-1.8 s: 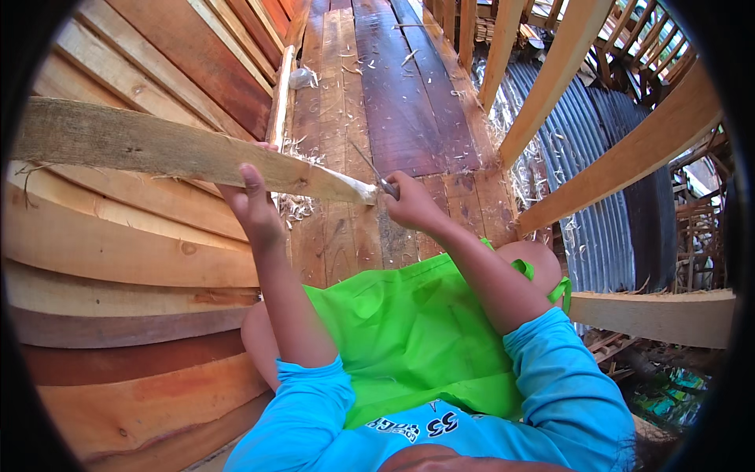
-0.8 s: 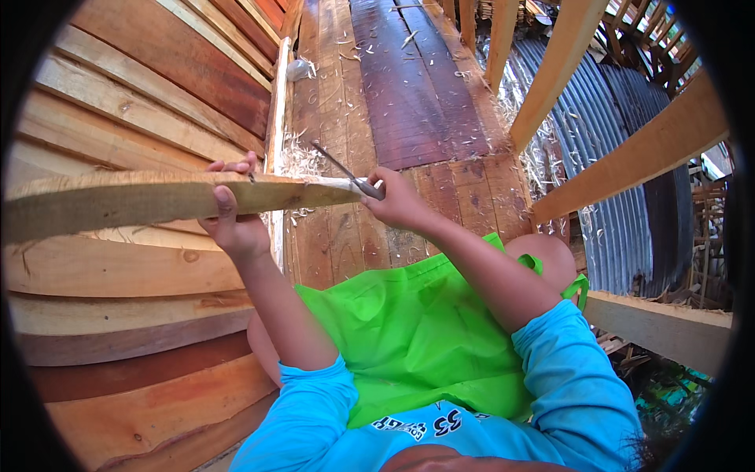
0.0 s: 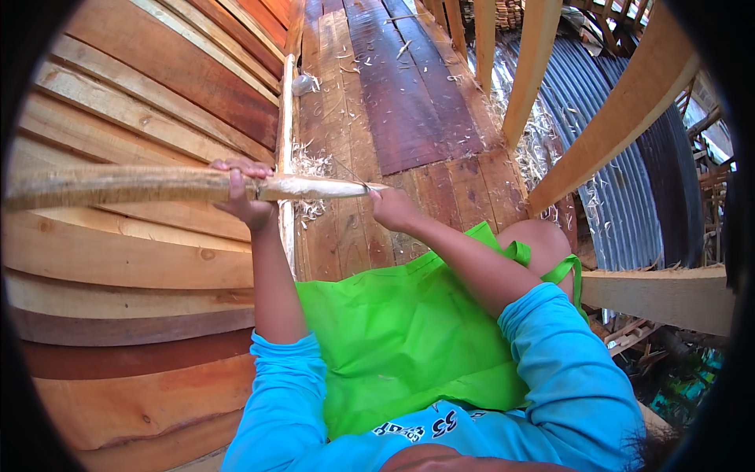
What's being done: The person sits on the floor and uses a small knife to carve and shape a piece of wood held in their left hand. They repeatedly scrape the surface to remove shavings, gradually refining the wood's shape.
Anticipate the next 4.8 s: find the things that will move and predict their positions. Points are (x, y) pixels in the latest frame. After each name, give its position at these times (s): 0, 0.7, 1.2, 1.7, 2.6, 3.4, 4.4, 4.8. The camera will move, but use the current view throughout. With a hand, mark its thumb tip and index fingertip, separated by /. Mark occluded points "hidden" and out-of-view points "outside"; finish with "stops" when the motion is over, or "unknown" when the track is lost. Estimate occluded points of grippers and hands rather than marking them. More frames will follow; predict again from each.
long wooden plank with tapered end: (189, 184) (211, 194) (204, 199) (188, 197) (194, 201) (214, 208) (220, 206) (221, 206)
small knife: (366, 186) (375, 193) (362, 193) (343, 191) (373, 188) (371, 190) (381, 188) (360, 192)
left hand: (238, 175)/(227, 168) (250, 181)/(235, 169) (238, 184)/(230, 182) (250, 180)/(245, 180) (252, 185)/(242, 184) (241, 191)/(230, 191) (236, 187)/(231, 189) (234, 181)/(232, 186)

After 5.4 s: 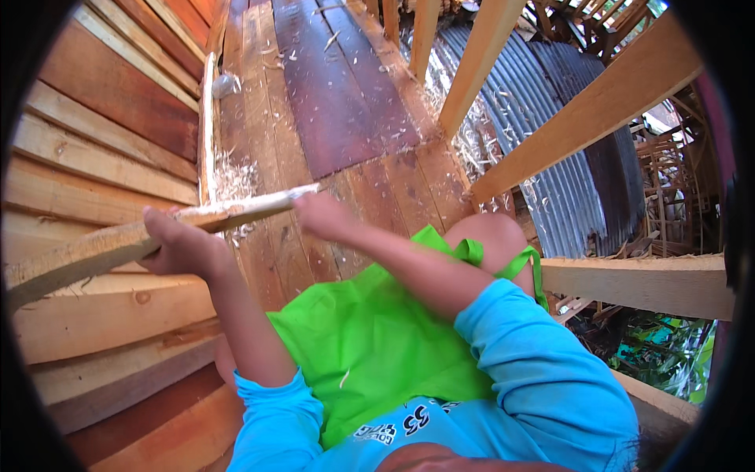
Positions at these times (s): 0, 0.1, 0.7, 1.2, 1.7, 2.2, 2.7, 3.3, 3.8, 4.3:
small knife: (293, 196) (315, 189) (290, 192) (299, 193) (296, 195) (296, 187) (299, 188) (306, 195) (300, 193) (319, 187)
left hand: (146, 211)/(140, 224) (145, 207)/(139, 221) (152, 185)/(137, 195) (162, 189)/(153, 193) (166, 209)/(153, 210) (163, 210)/(153, 211) (163, 210)/(154, 212) (166, 210)/(158, 210) (162, 206)/(157, 209) (167, 196)/(164, 198)

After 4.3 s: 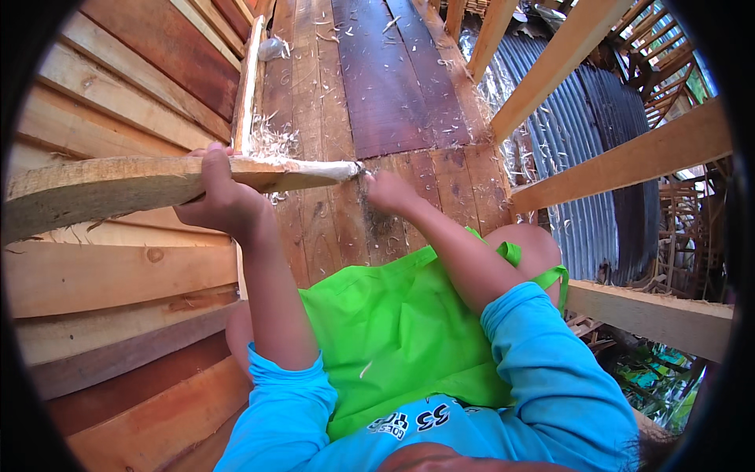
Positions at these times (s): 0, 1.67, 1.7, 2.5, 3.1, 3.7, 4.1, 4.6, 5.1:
small knife: (361, 169) (341, 171) (336, 172) (331, 171) (334, 170) (346, 168) (345, 162) (341, 159) (342, 128)
left hand: (208, 151)/(203, 153) (195, 146)/(162, 163) (194, 146)/(161, 163) (196, 147)/(160, 164) (202, 146)/(168, 155) (207, 145)/(185, 151) (212, 153)/(199, 156) (220, 152)/(207, 154) (219, 160)/(199, 158)
right hand: (357, 178)/(362, 189) (338, 183)/(345, 191) (334, 182)/(341, 191) (336, 185)/(344, 193) (341, 176)/(348, 186) (355, 169)/(362, 184) (355, 170)/(361, 186) (346, 163)/(361, 186) (349, 132)/(373, 162)

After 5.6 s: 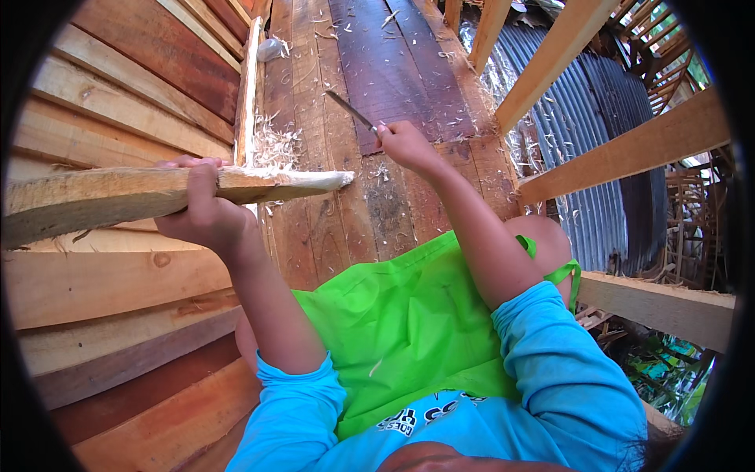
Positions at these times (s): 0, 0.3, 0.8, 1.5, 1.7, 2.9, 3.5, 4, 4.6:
long wooden plank with tapered end: (153, 192) (126, 221) (122, 232) (122, 238) (121, 238) (109, 261) (111, 254) stops
small knife: (366, 122) (385, 149) (406, 175) (411, 167) (428, 196) (389, 192) (395, 166) (406, 148) (401, 179)
left hand: (201, 169)/(180, 163) (160, 187)/(145, 186) (136, 206)/(121, 204) (127, 217)/(113, 210) (129, 215)/(113, 211) (114, 238)/(101, 227) (117, 234)/(104, 224) stops
right hand: (378, 132)/(381, 143) (409, 154)/(411, 146) (438, 176)/(428, 170) (443, 174)/(434, 168) (447, 180)/(438, 172) (396, 194)/(386, 188) (415, 166)/(406, 162) (408, 167)/(417, 156) (383, 209)/(396, 178)

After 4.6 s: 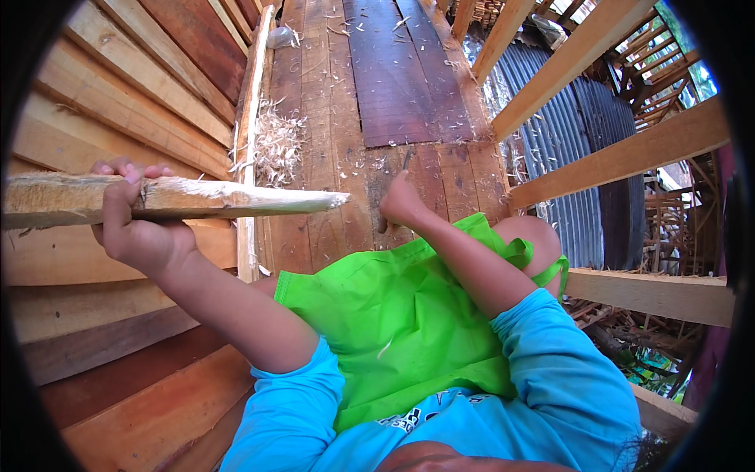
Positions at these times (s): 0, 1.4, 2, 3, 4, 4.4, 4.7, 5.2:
long wooden plank with tapered end: (112, 197) (103, 213) (104, 211) (99, 219) (99, 226) stops
small knife: (402, 173) (362, 197) (371, 192) (360, 200) (378, 171) (394, 158) (367, 196) (352, 180)
left hand: (126, 173)/(112, 166) (116, 190)/(96, 183) (116, 190)/(97, 185) (111, 197)/(93, 190) (105, 199)/(89, 199) (109, 199)/(91, 195) stops
right hand: (383, 200)/(396, 173) (355, 202)/(351, 179) (362, 219)/(366, 194) (384, 204)/(371, 197) (401, 166)/(390, 162) (386, 168)/(385, 161) (358, 196)/(362, 195) (352, 187)/(351, 190)

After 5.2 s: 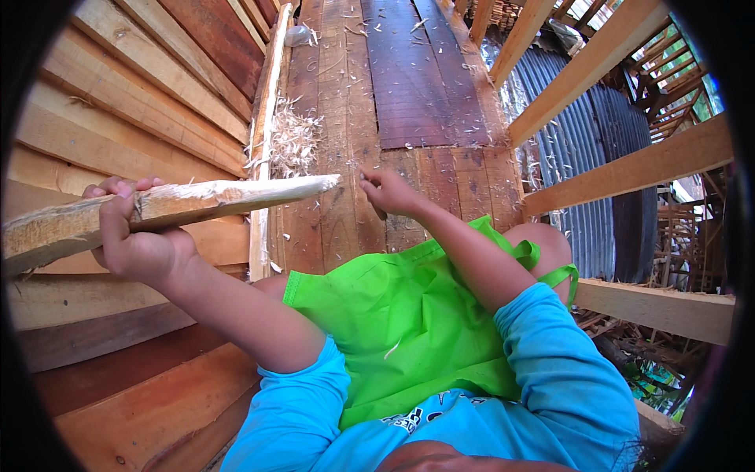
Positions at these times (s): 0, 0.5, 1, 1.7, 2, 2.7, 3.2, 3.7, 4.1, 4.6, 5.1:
long wooden plank with tapered end: (108, 217) (109, 214) (109, 216) (101, 233) (101, 234) (102, 233) (99, 235) (104, 222) (107, 221) (161, 136) (164, 109)
small knife: (367, 181) (376, 198) (360, 218) (361, 196) (361, 171) (356, 185) (337, 232) (341, 201) (339, 184) (368, 154) (361, 163)
left hand: (122, 192)/(105, 186) (124, 190)/(105, 183) (123, 191)/(104, 187) (112, 208)/(94, 203) (110, 212)/(93, 204) (110, 211)/(95, 201) (115, 206)/(98, 195) (117, 202)/(99, 194) (123, 192)/(105, 184) (202, 101)/(178, 107) (199, 109)/(179, 95)
right hand: (366, 187)/(366, 190) (365, 198)/(369, 206) (357, 209)/(362, 221) (384, 200)/(374, 189) (384, 181)/(377, 173) (373, 193)/(365, 186) (360, 216)/(352, 213) (351, 214)/(345, 209) (361, 191)/(361, 188) (375, 163)/(380, 168) (358, 165)/(362, 175)

